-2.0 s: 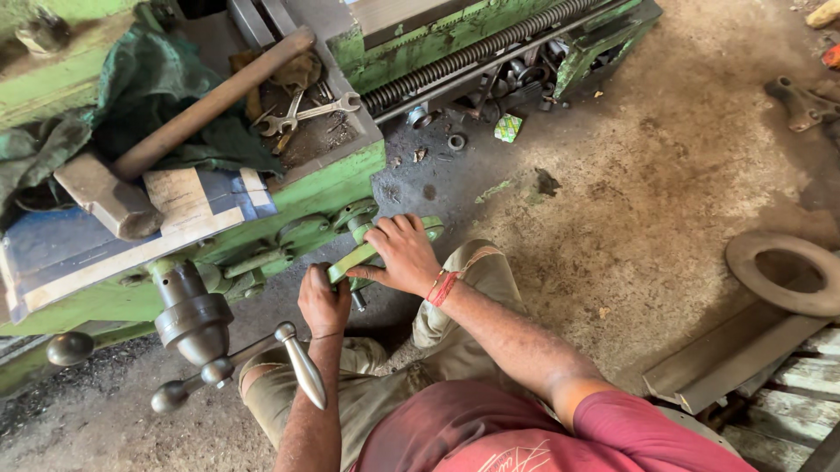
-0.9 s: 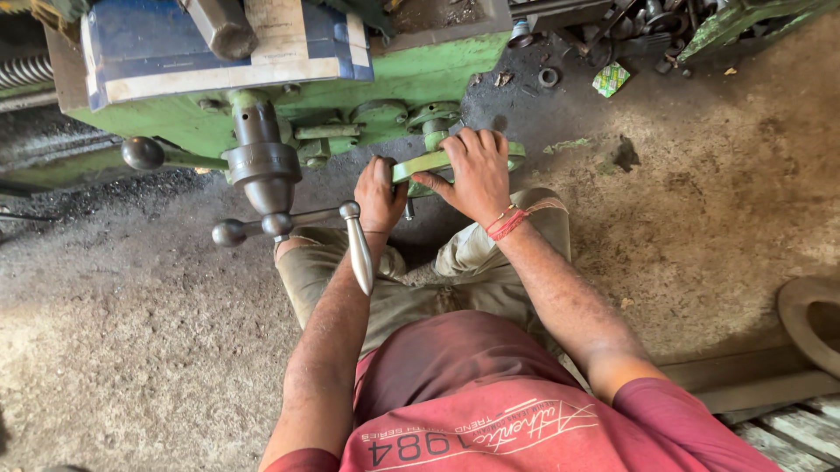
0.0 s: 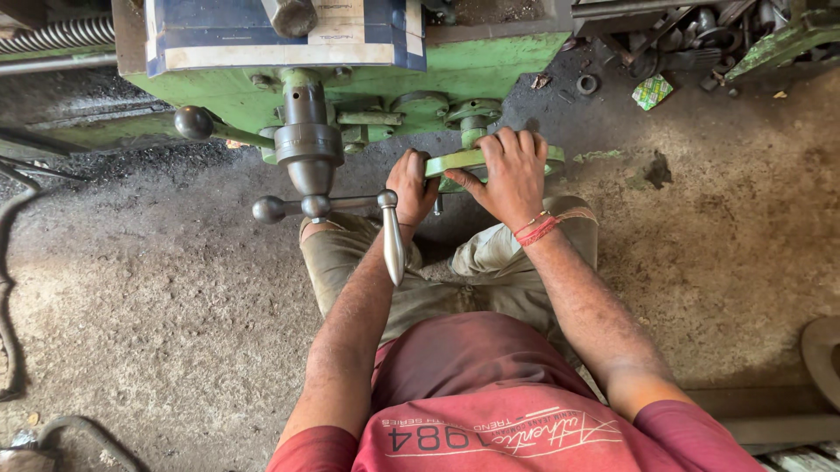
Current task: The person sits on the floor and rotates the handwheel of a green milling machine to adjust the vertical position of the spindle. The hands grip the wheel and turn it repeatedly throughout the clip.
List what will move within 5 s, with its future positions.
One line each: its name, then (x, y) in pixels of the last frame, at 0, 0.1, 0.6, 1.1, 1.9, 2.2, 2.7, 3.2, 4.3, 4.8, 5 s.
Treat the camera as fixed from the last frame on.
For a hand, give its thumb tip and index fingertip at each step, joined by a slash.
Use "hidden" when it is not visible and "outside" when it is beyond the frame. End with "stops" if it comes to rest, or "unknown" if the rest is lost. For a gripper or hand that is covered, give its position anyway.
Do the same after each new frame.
left hand: (437, 172)/(427, 159) (437, 171)/(428, 160) (436, 171)/(428, 157) (429, 170)/(424, 156) (456, 170)/(440, 146) (445, 169)/(435, 146) (470, 172)/(436, 152) (473, 170)/(430, 134) (467, 172)/(435, 163) stops
right hand: (445, 173)/(482, 147) (444, 174)/(482, 146) (444, 172)/(483, 144) (441, 170)/(477, 144) (450, 167)/(469, 126) (450, 167)/(465, 134) (482, 166)/(508, 134) (482, 168)/(513, 145) stops

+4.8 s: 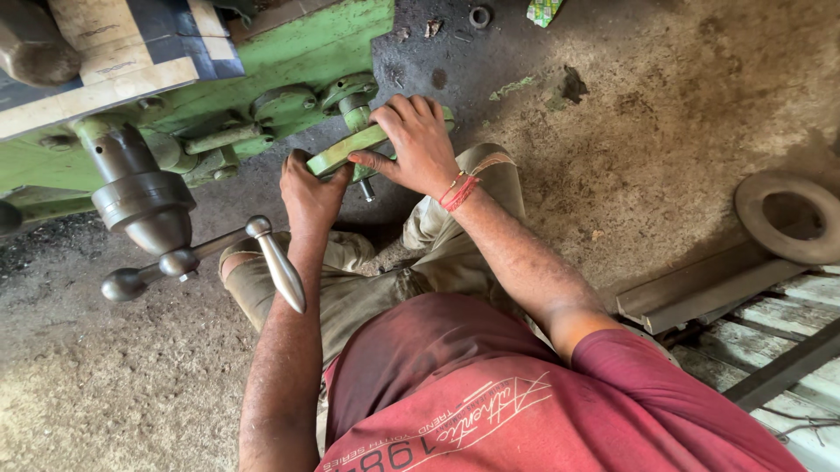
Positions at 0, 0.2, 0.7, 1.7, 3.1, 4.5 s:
green handwheel: (377, 139) (374, 139) (372, 138) (360, 149) (354, 156) (358, 155)
left hand: (351, 164)/(316, 161) (346, 164)/(312, 163) (342, 164)/(312, 165) (341, 172)/(306, 169) (331, 181)/(301, 180) (335, 181)/(305, 181)
right hand: (351, 161)/(379, 121) (347, 160)/(374, 121) (341, 161)/(371, 121) (328, 169)/(352, 133) (315, 182)/(341, 142) (311, 184)/(338, 146)

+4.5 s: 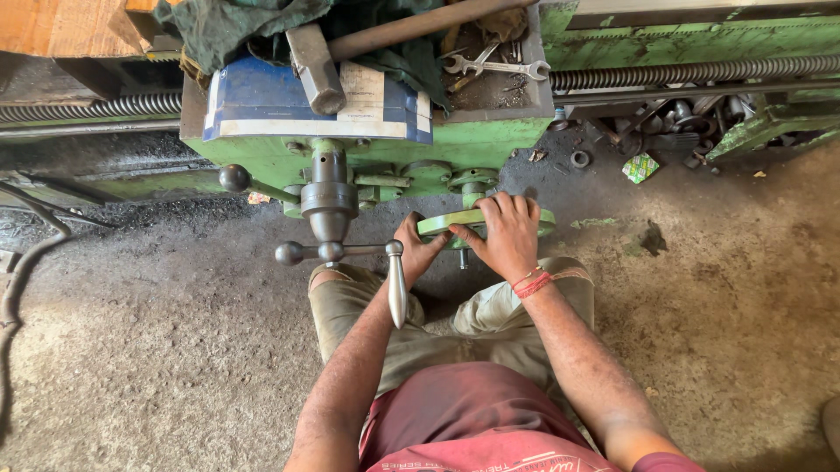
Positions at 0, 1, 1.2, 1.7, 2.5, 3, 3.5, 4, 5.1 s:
green handwheel: (483, 220) (479, 221) (479, 222) (476, 223) (480, 217) (480, 219) (464, 211) (453, 205) (501, 225)
left hand: (450, 235)/(424, 227) (446, 234)/(423, 230) (445, 235)/(421, 230) (441, 237)/(421, 228) (441, 233)/(422, 227) (441, 231)/(409, 213) (439, 230)/(415, 219) (424, 221)/(397, 213) (460, 234)/(442, 225)
right hand: (450, 228)/(480, 208) (444, 228)/(473, 208) (441, 230)/(470, 209) (437, 231)/(466, 211) (439, 227)/(468, 207) (434, 229)/(463, 205) (460, 224)/(480, 207) (461, 216)/(483, 200) (490, 232)/(516, 208)

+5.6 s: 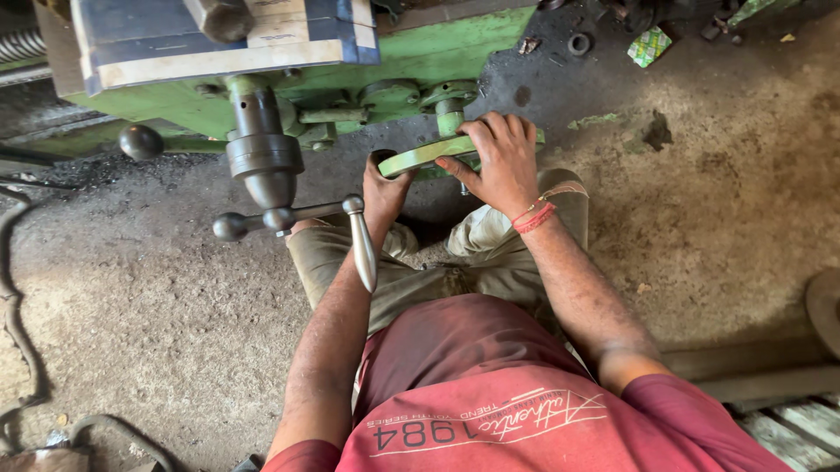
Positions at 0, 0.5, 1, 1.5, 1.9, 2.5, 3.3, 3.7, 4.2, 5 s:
right hand: (436, 161)/(464, 130) (432, 163)/(462, 132) (434, 162)/(463, 130) (432, 162)/(461, 129) (426, 162)/(458, 131) (429, 163)/(458, 132) (421, 165)/(451, 133) (417, 165)/(447, 134) stops

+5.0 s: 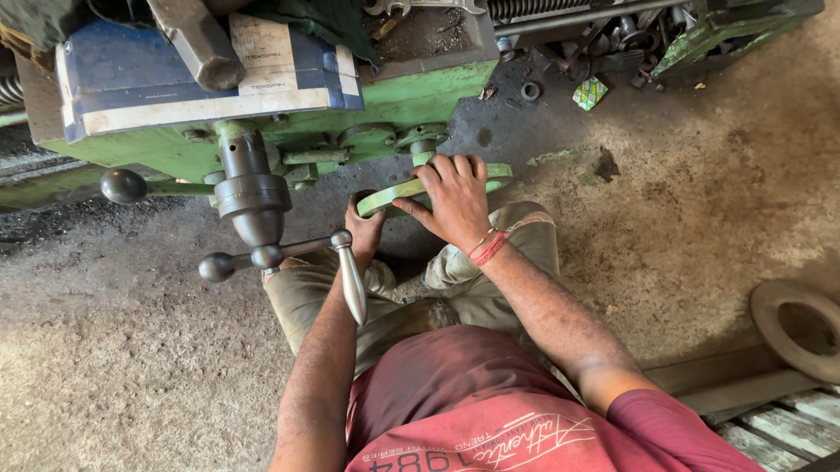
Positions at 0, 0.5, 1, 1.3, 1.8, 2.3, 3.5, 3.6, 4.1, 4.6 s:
right hand: (396, 205)/(421, 174) (394, 205)/(419, 175) (392, 205)/(416, 175) (391, 205)/(415, 175) (387, 205)/(413, 174) (386, 206)/(410, 175) (375, 213)/(398, 183) (375, 214)/(399, 184) (380, 212)/(398, 184) (427, 201)/(446, 169)

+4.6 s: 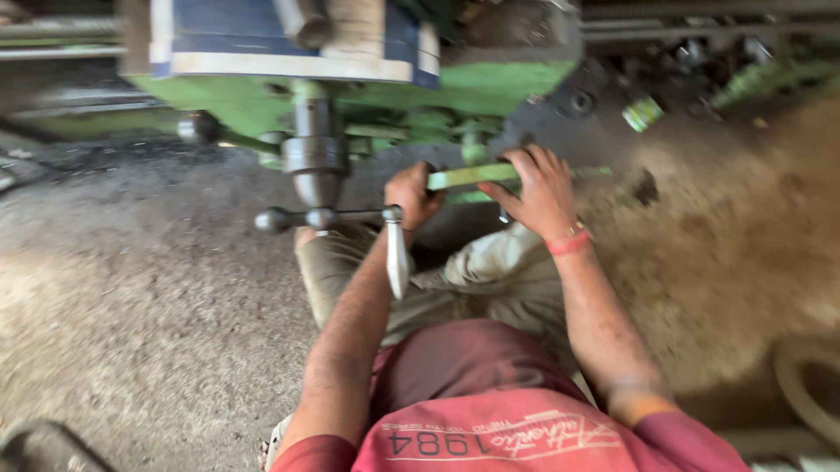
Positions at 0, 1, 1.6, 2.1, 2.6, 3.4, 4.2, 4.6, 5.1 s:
left hand: (440, 185)/(429, 177) (430, 177)/(418, 175) (429, 176)/(416, 176) (428, 180)/(418, 173) (428, 174)/(415, 175) (429, 175)/(415, 175) (424, 181)/(411, 174) (422, 182)/(409, 173) (458, 181)/(451, 161)
right hand: (479, 186)/(503, 158) (467, 185)/(503, 162) (504, 156)/(497, 146) (519, 153)/(510, 134) (469, 182)/(500, 160) (468, 182)/(499, 159) (463, 181)/(492, 160) (459, 180)/(488, 160) (457, 179)/(486, 155)

